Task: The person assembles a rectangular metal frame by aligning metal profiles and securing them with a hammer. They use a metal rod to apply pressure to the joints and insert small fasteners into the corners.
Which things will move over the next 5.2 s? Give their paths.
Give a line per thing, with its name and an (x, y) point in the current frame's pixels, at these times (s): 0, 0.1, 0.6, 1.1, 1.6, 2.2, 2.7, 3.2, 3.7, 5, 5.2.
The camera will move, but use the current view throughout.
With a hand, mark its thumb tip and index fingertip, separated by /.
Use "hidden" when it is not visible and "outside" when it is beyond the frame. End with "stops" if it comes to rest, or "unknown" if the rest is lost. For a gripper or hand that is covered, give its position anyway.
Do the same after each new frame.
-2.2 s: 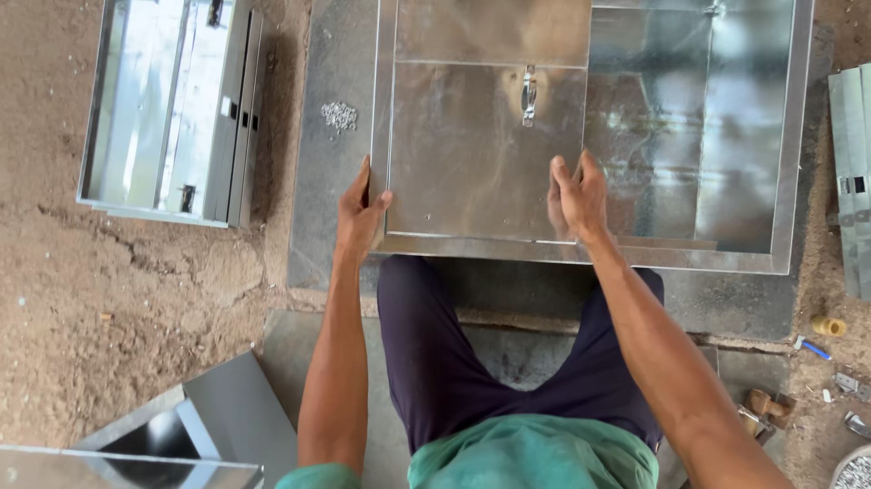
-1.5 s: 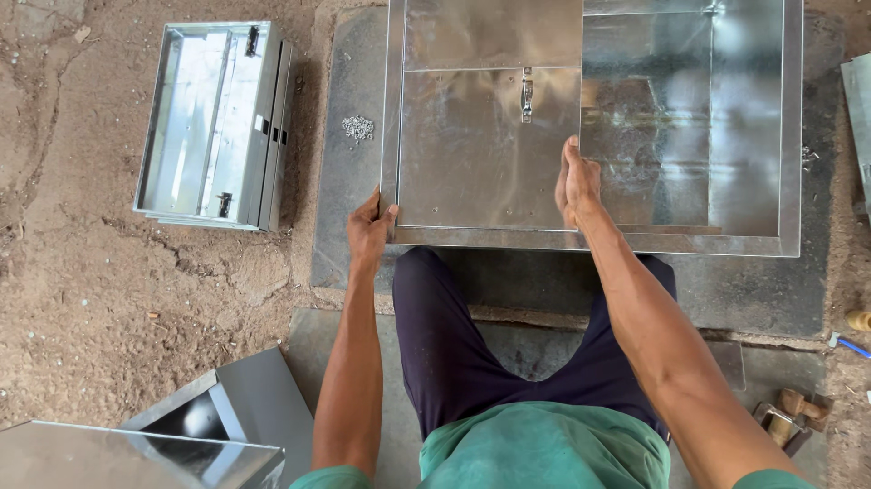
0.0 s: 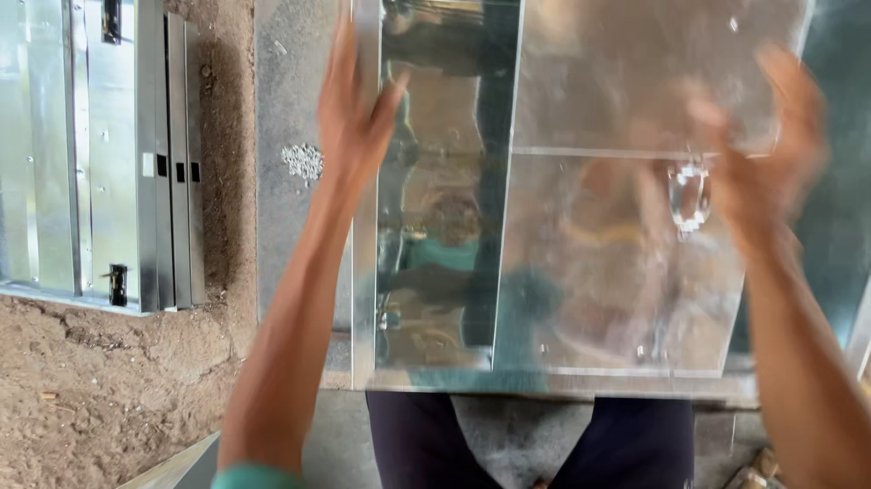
two-section steel panel with handle: (646, 153) (646, 153) (510, 172) (508, 202) (501, 218) (520, 198) (522, 198) (509, 259) (509, 211) (498, 300) (535, 326)
large rectangular steel box frame: (612, 163) (612, 163) (643, 200) (601, 223) (601, 223) (630, 236) (661, 263) (632, 285) stops
flat rusty metal rod: hidden hidden hidden (348, 338) (367, 325) hidden hidden (360, 338) hidden (332, 326) (332, 326)
right hand: (679, 109)/(739, 59) (743, 208)/(798, 179) (598, 270)/(613, 281) (591, 336)/(611, 335) (595, 341)/(611, 339) (606, 270)/(622, 269) (609, 278)/(613, 292) (592, 339)/(622, 341) (606, 281)/(606, 300) (617, 307)/(616, 318) (639, 296)/(641, 308)

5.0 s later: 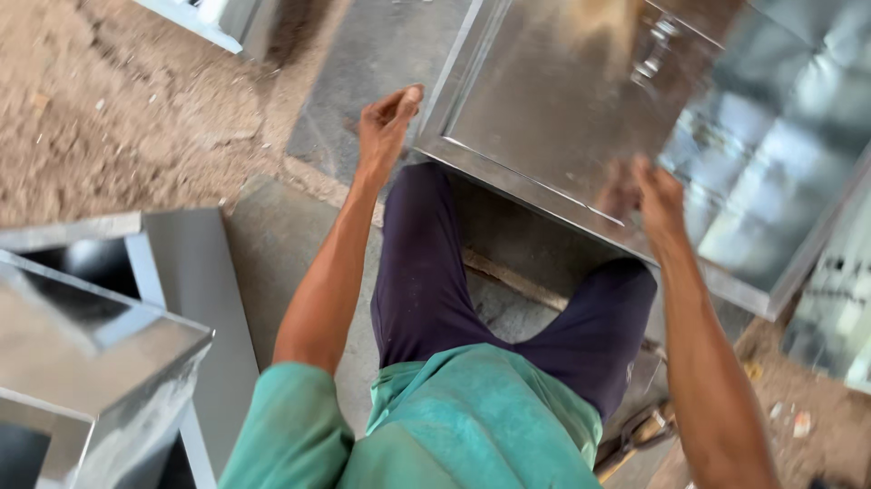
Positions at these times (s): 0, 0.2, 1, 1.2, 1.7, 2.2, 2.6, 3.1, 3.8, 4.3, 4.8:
two-section steel panel with handle: (592, 68) (603, 120) (638, 131) (638, 131) (638, 131) (638, 131) (638, 131) (638, 131) (673, 22) (587, 73) (590, 80)
large rectangular steel box frame: (680, 109) (680, 109) (680, 109) (634, 168) (676, 110) (654, 60) (655, 69) (669, 58) (699, 57) (683, 116) (682, 119)
small wooden-handled hammer: hidden hidden (682, 390) (767, 364) (553, 250) (247, 250) (264, 261) (287, 240) (765, 161) (731, 143) (674, 399)
left hand: (418, 107)/(413, 96) (450, 126)/(443, 98) (462, 138)/(433, 131) (444, 148)/(426, 154) (427, 130)/(414, 142) (437, 141)/(395, 146) (436, 147)/(393, 147) (447, 141)/(399, 137) (467, 91)/(458, 35) (463, 106)/(453, 52) (464, 125)/(427, 76)
right hand: (643, 168)/(633, 187) (656, 176)/(653, 190) (617, 375)/(621, 380) (693, 397)/(702, 400) (601, 271)/(627, 212) (474, 172)/(446, 132) (464, 179)/(441, 142) (487, 180)/(455, 140) (698, 169)/(722, 178) (673, 161)/(677, 173) (648, 385)/(649, 400)

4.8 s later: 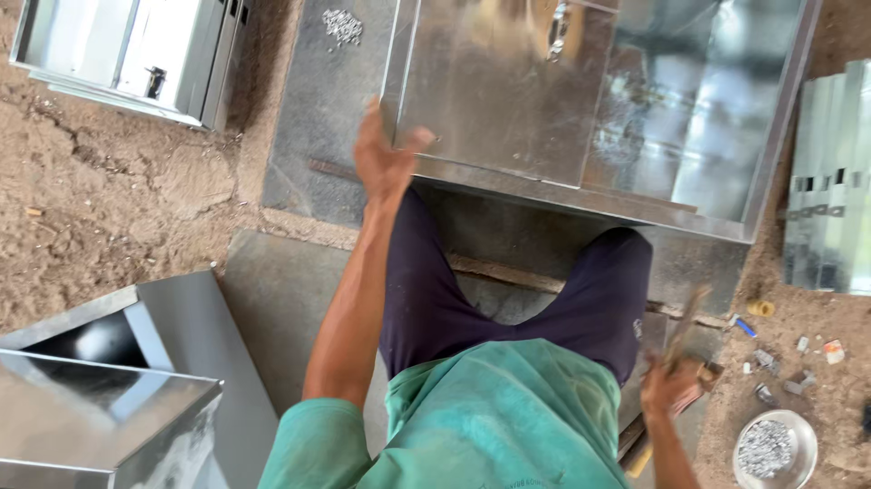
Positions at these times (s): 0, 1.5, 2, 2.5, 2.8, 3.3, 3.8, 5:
two-section steel panel with handle: (510, 68) (502, 51) (516, 41) (523, 27) (518, 26) (515, 46) (510, 25) outside
large rectangular steel box frame: (599, 82) (596, 56) (605, 65) (611, 62) (608, 60) (600, 61) (600, 61) (608, 49)
small wooden-handled hammer: (676, 346) hidden (650, 369) stops
flat rusty metal rod: (339, 171) hidden hidden hidden hidden hidden (369, 174) hidden
left hand: (412, 134)/(367, 98) (392, 107)/(385, 84) (402, 113)/(391, 78) (400, 131)/(384, 99) (398, 132)/(381, 99) (369, 130)/(365, 115) (354, 180)/(361, 169) (405, 91)/(386, 58)
right hand: (653, 342)/(659, 357) (590, 144)/(599, 145) (585, 146)/(587, 139) (582, 152)/(586, 173) (578, 153)/(583, 173) (576, 157)/(577, 169) (563, 200)/(577, 185) (592, 99)/(575, 130)

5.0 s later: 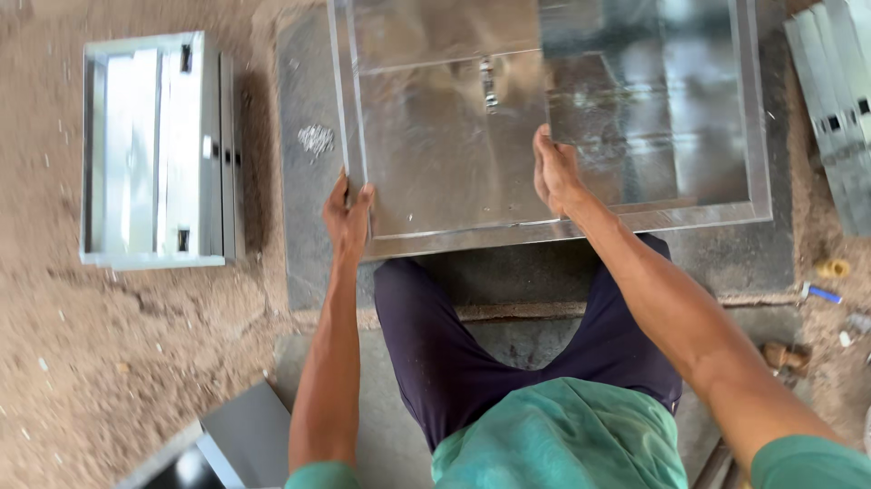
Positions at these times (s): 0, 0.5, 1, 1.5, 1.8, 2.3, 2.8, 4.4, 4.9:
steel door panel with handle and lock hole: hidden hidden hidden hidden hidden hidden hidden outside (747, 67)
large rectangular steel box frame: (547, 82) (505, 110) (505, 110) (505, 110) (505, 110) (506, 107) (539, 76) stops
small wooden-handled hammer: (672, 400) (672, 400) (718, 353) outside outside outside outside (710, 384) (710, 384)
left hand: (370, 191)/(347, 168) (379, 184)/(356, 164) (592, 150)/(598, 122) outside outside outside (567, 4)/outside (790, 146)/(742, 104) (608, 158)/(584, 125)
right hand: (544, 133)/(541, 165) (639, 173)/(639, 160) (706, 369)/(725, 368) outside outside outside (823, 225)/(842, 232) outside (836, 128)/(855, 136)

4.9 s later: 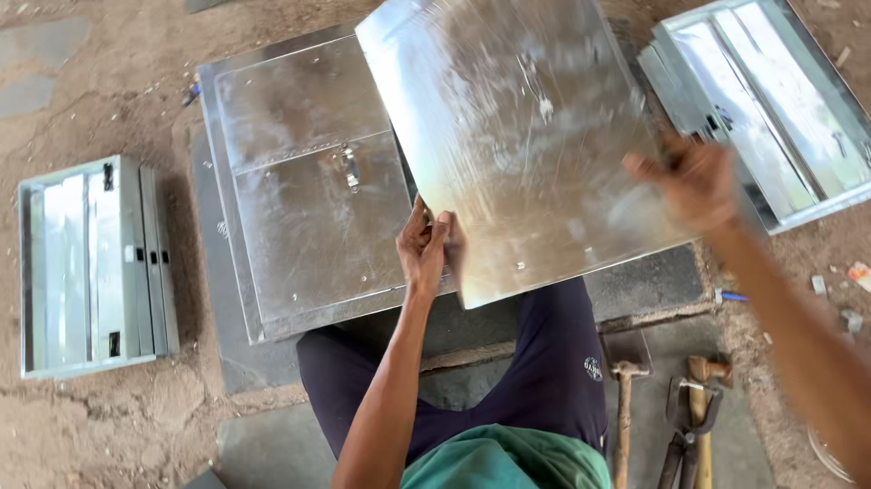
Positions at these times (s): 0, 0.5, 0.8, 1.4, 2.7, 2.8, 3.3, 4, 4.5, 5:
steel door panel with handle and lock hole: (524, 129) (574, 28) (514, 74) (490, 116) (493, 151) (475, 156) (490, 133) stops
large flat-faced rusty hammer: (702, 428) (702, 428) (702, 428) (702, 428) (702, 428) (702, 428) (686, 431) (599, 326) (266, 172) (267, 174)
long dark metal snips: (683, 446) (683, 446) (683, 446) (683, 446) (691, 484) (686, 482) (631, 445) stops
left hand: (447, 218)/(425, 190) (474, 125)/(442, 103) (427, 154)/(383, 117) (426, 173)/(398, 157) (471, 142)/(461, 152) (457, 146)/(448, 149) (454, 308)/(452, 295) (216, 233)/(197, 233) (237, 189)/(240, 194) (234, 190)/(228, 186)
right hand: (629, 164)/(657, 166) (659, 125)/(684, 92) (615, 106)/(608, 115) (571, 162)/(590, 144) (710, 439)/(734, 444) (679, 417)/(723, 425) (663, 430)/(671, 433) (591, 374)/(596, 357) (266, 192)/(279, 170) (265, 184)/(276, 157)

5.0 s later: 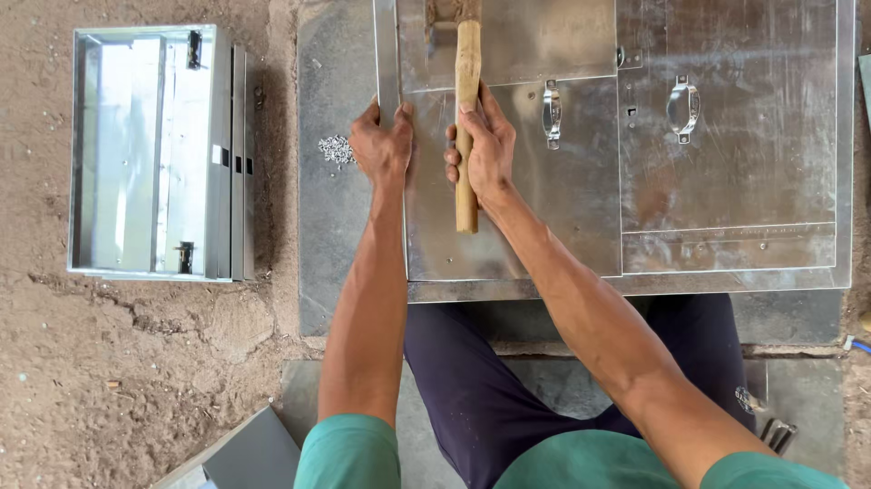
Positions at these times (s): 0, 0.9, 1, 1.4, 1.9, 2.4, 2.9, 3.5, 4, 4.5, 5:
steel door panel with handle and lock hole: (728, 95) (728, 95) (728, 95) (728, 95) (728, 95) (728, 95) (728, 95) (728, 95) (728, 95) (697, 113) (716, 113)
large rectangular steel box frame: (619, 102) (592, 147) (592, 147) (592, 147) (592, 147) (607, 156) (617, 205) (670, 127) stops
large flat-faced rusty hammer: (467, 102) (519, 256) (505, 290) (520, 333) (533, 341) (517, 231) (486, 344) (806, 366) outside outside outside
left hand: (401, 110)/(387, 102) (374, 290)/(382, 258) (389, 301)/(390, 277) (370, 308)/(377, 291) (376, 281)/(384, 262) (408, 161)/(398, 146) (420, 156)/(402, 147) (623, 180)/(605, 130) (648, 117)/(612, 108) (692, 105)/(676, 110) (697, 79)/(681, 95)
right hand: (464, 115)/(474, 81) (531, 290)/(545, 273) (530, 312)/(540, 297) (551, 346)/(560, 325) (554, 351)/(562, 318) (517, 250)/(537, 198) (477, 362)/(482, 321) (708, 380)/(751, 336) (750, 433)/(780, 394) outside outside

